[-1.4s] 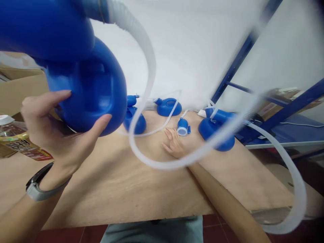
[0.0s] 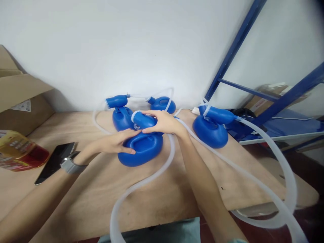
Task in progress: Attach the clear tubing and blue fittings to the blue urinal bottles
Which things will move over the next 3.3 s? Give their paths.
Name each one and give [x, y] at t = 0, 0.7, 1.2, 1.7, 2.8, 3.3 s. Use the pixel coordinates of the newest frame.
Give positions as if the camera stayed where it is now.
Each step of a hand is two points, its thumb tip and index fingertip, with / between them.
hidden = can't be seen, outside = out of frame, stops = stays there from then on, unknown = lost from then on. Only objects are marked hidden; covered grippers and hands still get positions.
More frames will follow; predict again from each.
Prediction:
blue urinal bottle: [141, 148] [139, 145] [139, 145] [139, 145] [138, 148] [122, 146]
blue funnel cup fitting: [144, 122] [145, 102] [153, 109] [157, 112] [183, 121] [184, 122]
clear corrugated tubing: [133, 189] [122, 185] [129, 174] [132, 181] [158, 174] [162, 175]
left hand: [134, 153]/[143, 132] [132, 121]/[129, 110] [146, 110]/[144, 115] [136, 115]/[141, 103] [149, 131]/[154, 135] [147, 138]/[155, 140]
right hand: [143, 132]/[139, 113] [142, 114]/[142, 91] [148, 122]/[152, 92] [151, 129]/[157, 101] [180, 132]/[174, 111] [182, 134]/[174, 113]

